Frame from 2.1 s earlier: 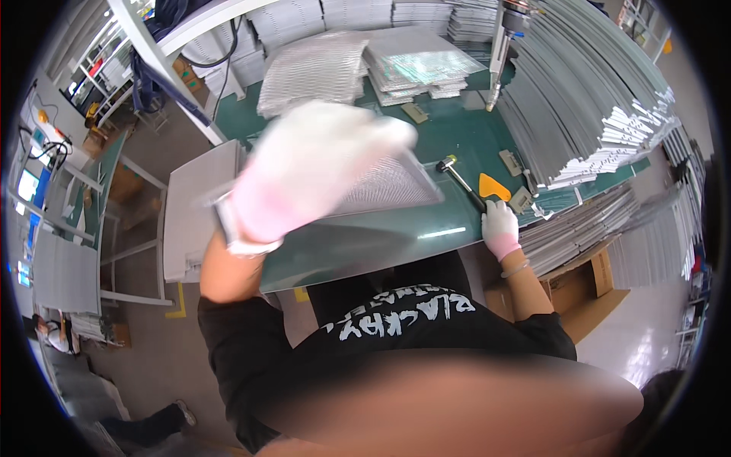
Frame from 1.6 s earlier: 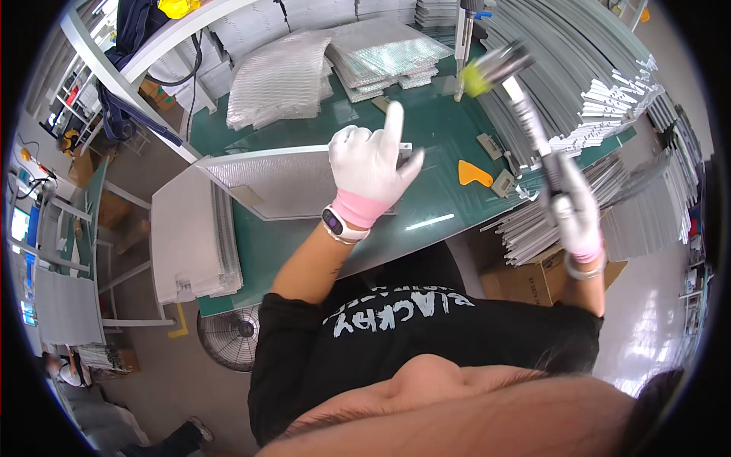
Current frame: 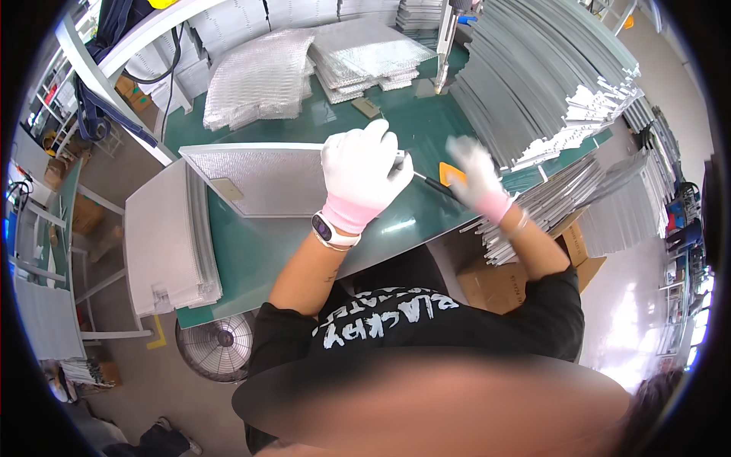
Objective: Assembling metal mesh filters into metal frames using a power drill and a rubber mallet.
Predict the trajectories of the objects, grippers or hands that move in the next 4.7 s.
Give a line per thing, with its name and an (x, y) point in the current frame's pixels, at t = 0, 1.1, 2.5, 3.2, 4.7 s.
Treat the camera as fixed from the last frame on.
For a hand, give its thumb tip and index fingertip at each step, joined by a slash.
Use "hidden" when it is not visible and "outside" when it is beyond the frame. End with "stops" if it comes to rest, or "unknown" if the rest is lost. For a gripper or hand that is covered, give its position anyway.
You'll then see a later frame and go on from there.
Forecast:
framed metal mesh filter: (291, 181) (290, 170) (285, 187) (320, 265) (349, 299)
orange power drill with gray screw feeder: (453, 21) (379, 32) (414, 23) (402, 43) (391, 158)
left hand: (398, 159)/(392, 137) (399, 140)/(392, 129) (394, 156)/(382, 157) (306, 283)/(288, 261) (330, 190)/(279, 134)
right hand: (456, 172)/(455, 143) outside/(389, 4) outside outside (403, 130)/(384, 106)

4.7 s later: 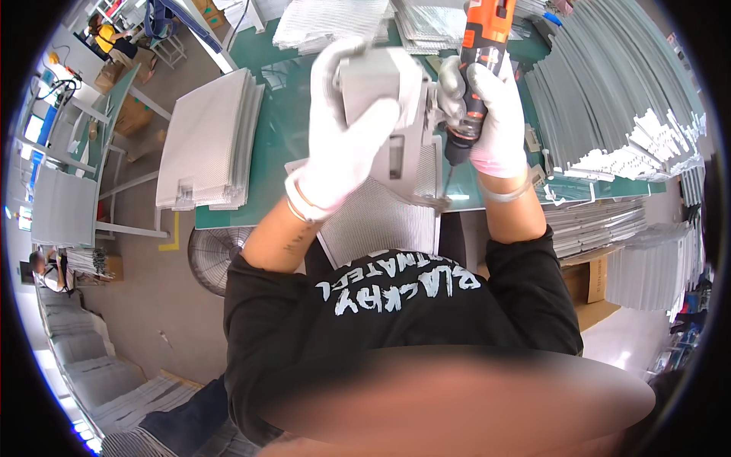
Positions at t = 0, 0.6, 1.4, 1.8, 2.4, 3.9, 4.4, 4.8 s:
framed metal mesh filter: (371, 219) (387, 218) (403, 238) (403, 235) (407, 231) (406, 228) (338, 145) (337, 143)
orange power drill with gray screw feeder: (457, 97) (475, 61) (412, 116) (470, 87) (474, 84) (484, 58) hidden hidden
left hand: (389, 104)/(354, 38) (375, 184)/(366, 169) (396, 227)/(391, 211) (393, 226)/(387, 211) (400, 221)/(390, 207) (395, 215)/(384, 204) (319, 61)/(302, 60) (311, 50)/(299, 43)
right hand: (475, 69)/(462, 46) (532, 27)/(502, 24) (424, 94)/(399, 103) (506, 44)/(477, 45) (525, 43)/(464, 22) (539, 31)/(499, 12) unknown

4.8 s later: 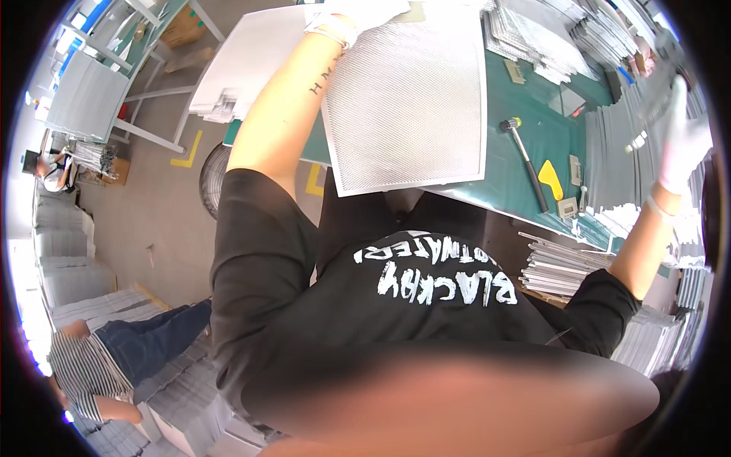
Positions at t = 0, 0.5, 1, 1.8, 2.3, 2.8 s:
framed metal mesh filter: (408, 101) (392, 108) (413, 72) (412, 73) (394, 99) (681, 175)
rubber mallet with black handle: (527, 163) (527, 163) (521, 154) (568, 167) (518, 164) (518, 164)
left hand: (411, 6)/outside (377, 21)/(352, 4) (502, 149)/(504, 99) (512, 129)/(517, 71) (228, 130)/(318, 143) (274, 101)/(246, 85)

